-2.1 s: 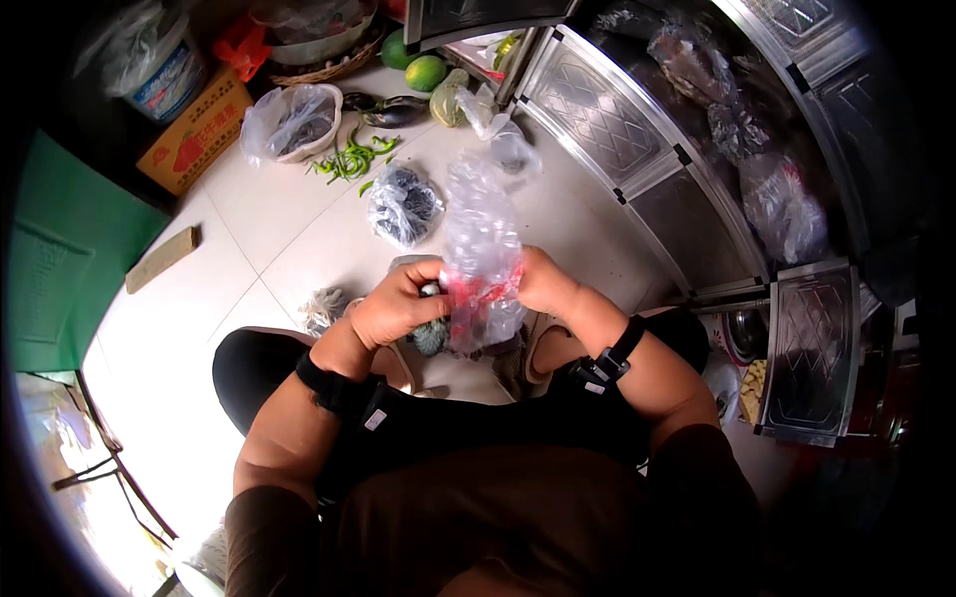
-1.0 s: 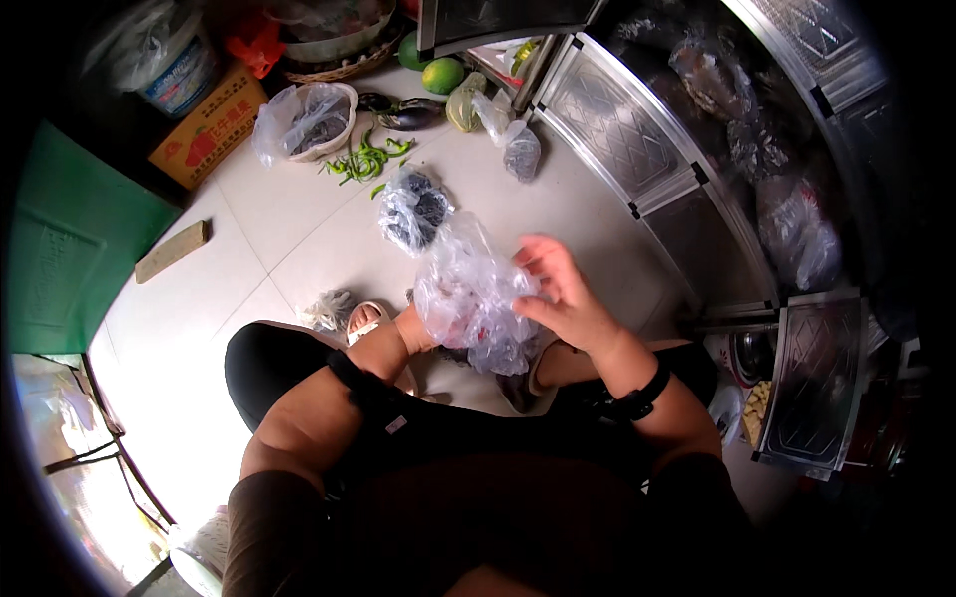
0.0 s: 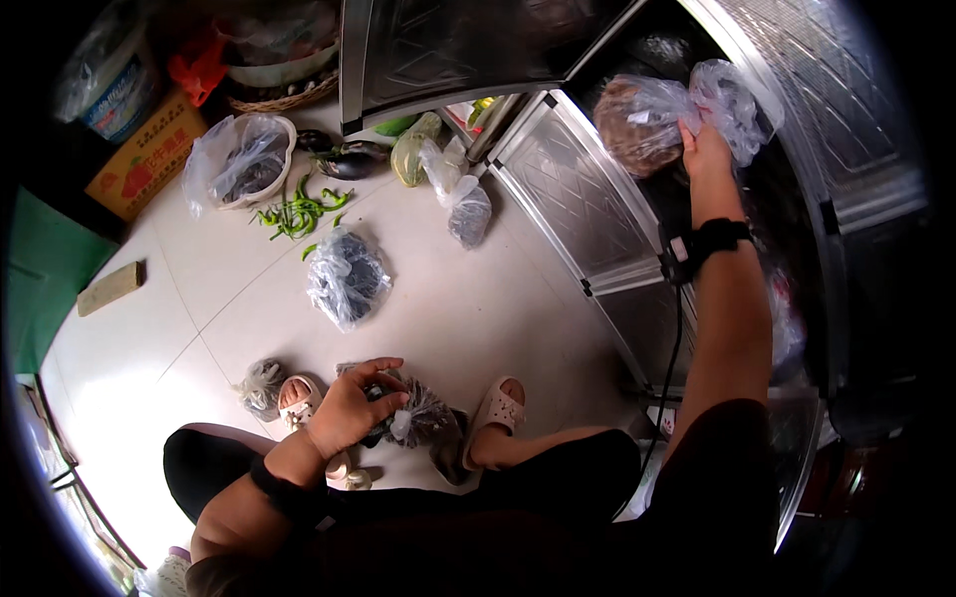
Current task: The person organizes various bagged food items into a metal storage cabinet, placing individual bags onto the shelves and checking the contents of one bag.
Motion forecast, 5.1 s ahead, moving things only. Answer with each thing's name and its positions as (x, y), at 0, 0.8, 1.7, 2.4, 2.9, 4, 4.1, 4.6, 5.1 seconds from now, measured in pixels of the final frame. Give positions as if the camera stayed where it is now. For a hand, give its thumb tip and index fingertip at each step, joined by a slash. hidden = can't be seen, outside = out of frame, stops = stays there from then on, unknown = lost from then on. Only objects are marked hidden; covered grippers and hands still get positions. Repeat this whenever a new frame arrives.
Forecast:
clear bag with red print holding brown dried food: (662, 122) (615, 103) (628, 113) stops
clear bag of dried brown strips: (466, 209) (466, 209) (466, 209) (449, 215) (459, 260) (428, 387) (420, 371) (410, 381) (393, 396)
gray-green cloth: (382, 406) (383, 394) (390, 403) (364, 391) (391, 437) (369, 463) (362, 447) (368, 476) (353, 432)
left hand: (406, 401)/(400, 365) (408, 396)/(404, 367) (412, 407)/(409, 379) (387, 401)/(384, 378) (414, 401)/(406, 373) (381, 417)/(390, 384) (353, 384)/(361, 374) (356, 416)/(391, 407) (375, 434)/(366, 410)
right hand: (684, 118)/(689, 100) (607, 92)/(646, 64) (466, 204)/(472, 188) (461, 222)/(463, 216) (522, 259)/(499, 262) (484, 327)/(462, 319) (493, 321)/(467, 320) (430, 400)/(405, 369) (428, 406)/(414, 371)

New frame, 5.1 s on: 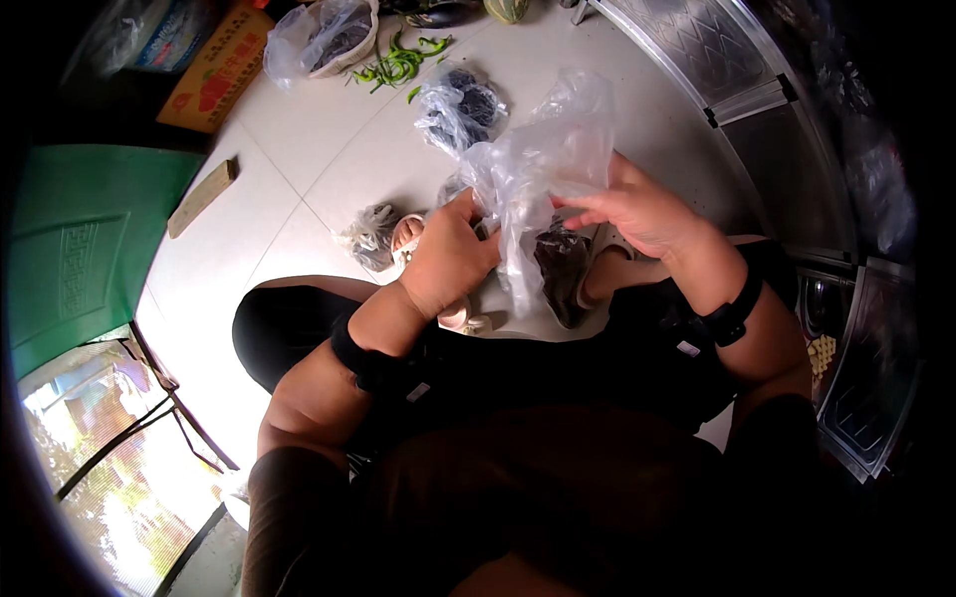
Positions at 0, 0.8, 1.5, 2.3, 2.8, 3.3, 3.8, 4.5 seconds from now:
clear bag of dried brown strips: (530, 179) (549, 245) (561, 216) (552, 210) (564, 236) (537, 196) (560, 186) (551, 190)
gray-green cloth: (481, 227) hidden hidden (474, 286) (478, 268) (445, 217) (416, 173) hidden
left hand: (508, 225)/(498, 204) (459, 270)/(473, 213) (502, 269)/(512, 191) (509, 239)/(491, 148) (544, 327)/(624, 350) (435, 210)/(442, 157) (473, 226)/(528, 197) (457, 226)/(473, 212)
right hand: (576, 168)/(555, 147) (687, 223)/(655, 105) (611, 255)/(591, 235) (523, 255)/(512, 222) (547, 219)/(522, 185) (550, 210)/(541, 146) (560, 180)/(549, 116) (576, 164)/(558, 118)

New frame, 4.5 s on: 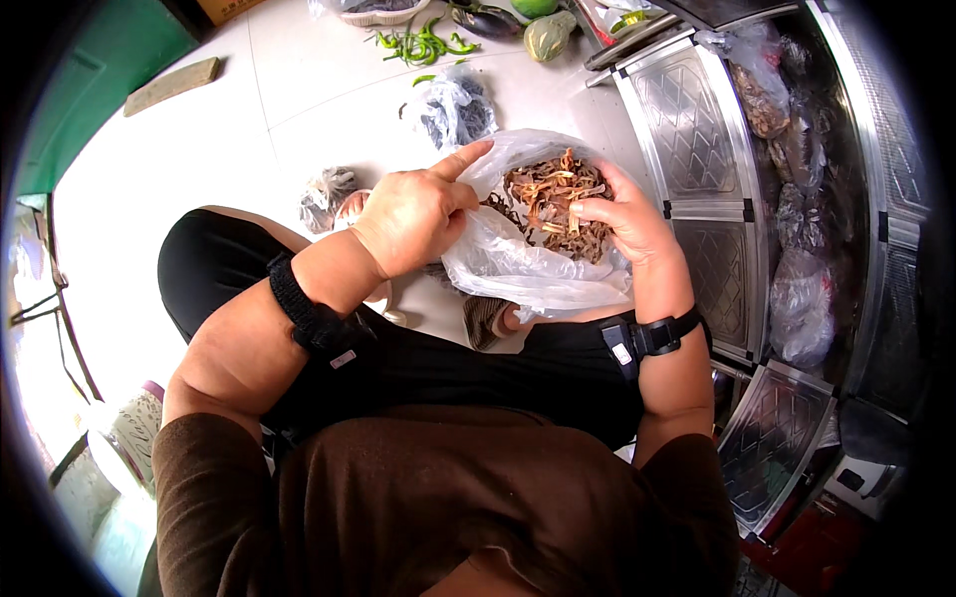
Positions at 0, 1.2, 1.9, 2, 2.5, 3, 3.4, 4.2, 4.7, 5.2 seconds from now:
clear bag of dried brown strips: (544, 216) (504, 175) (498, 216) (512, 207) (533, 172) (498, 223) (497, 214) (520, 244) (504, 272) (533, 187)
gray-green cloth: hidden hidden (453, 277) (454, 274) (417, 215) (444, 278) (453, 290) (448, 175) (445, 206) (444, 277)
left hand: (451, 214)/(471, 208) (429, 205)/(472, 161) (504, 240)/(526, 172) (510, 232)/(520, 158) (461, 172)/(368, 116) (506, 245)/(513, 213) (501, 264)/(512, 222) (498, 264)/(504, 181) (485, 242)/(463, 228) (492, 194)/(480, 193)
right hand: (575, 204)/(569, 160) (578, 190)/(598, 138) (479, 229)/(480, 184) (485, 216)/(474, 194) (603, 175)/(586, 164) (506, 228)/(527, 153) (491, 215)/(510, 172) (503, 223)/(494, 216) (480, 250)/(485, 198) (603, 164)/(586, 147)

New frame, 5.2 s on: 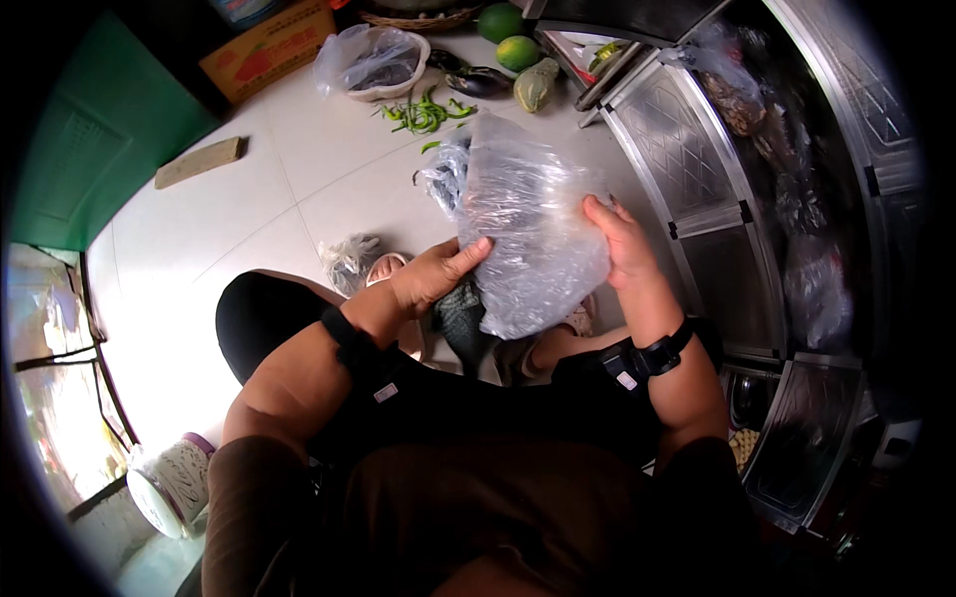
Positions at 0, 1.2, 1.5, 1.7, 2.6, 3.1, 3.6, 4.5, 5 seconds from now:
clear bag of dried brown strips: (530, 231) (492, 218) (485, 211) (491, 207) (491, 215) (567, 200) (532, 214) (562, 215) (562, 215)
gray-green cloth: (463, 321) (465, 304) (462, 301) (459, 301) (459, 294) (445, 276) (424, 279) (434, 279) (419, 261)
left hand: (493, 243)/(487, 244) (502, 254)/(491, 226) (484, 242)/(497, 234) (481, 248)/(494, 237) (472, 236)/(481, 226) (452, 239)/(449, 214) (426, 246)/(433, 230) (453, 221)/(454, 226) (423, 212)/(429, 208)
right hand: (587, 199)/(572, 187) (523, 257)/(535, 211) (524, 276)/(534, 198) (524, 273)/(537, 197) (517, 259)/(535, 211) (579, 211)/(573, 208) (559, 212)/(549, 212) (571, 187)/(545, 184) (603, 207)/(573, 200)

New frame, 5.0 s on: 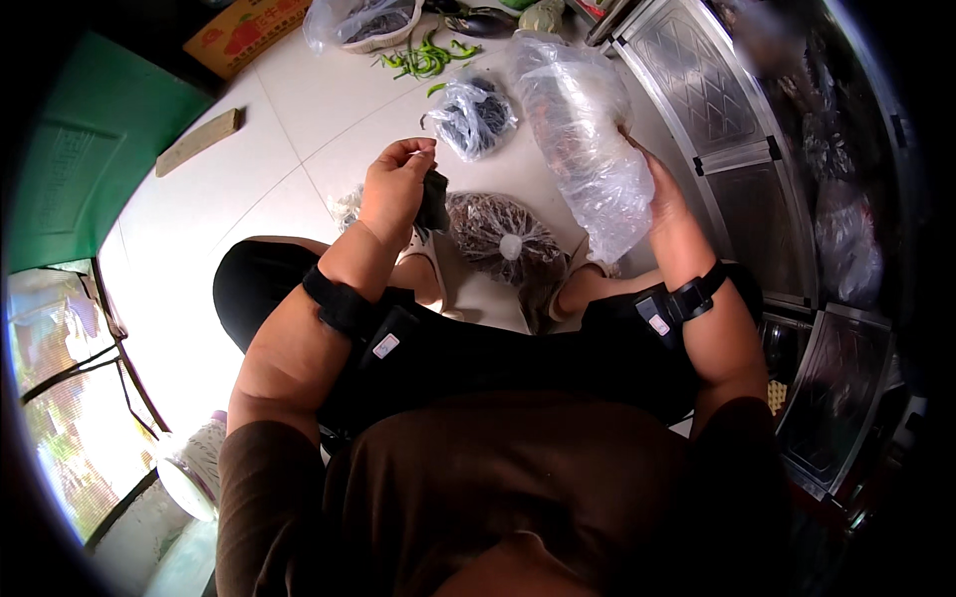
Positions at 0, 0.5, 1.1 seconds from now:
clear bag of dried brown strips: (583, 145) (543, 154) (521, 186)
gray-green cloth: (432, 201) (458, 232) (434, 188)
left hand: (432, 150)/(438, 145) (480, 184)/(476, 173) (484, 199)/(427, 136)
right hand: (627, 134)/(593, 129) (584, 159)/(567, 155) (539, 184)/(537, 179)

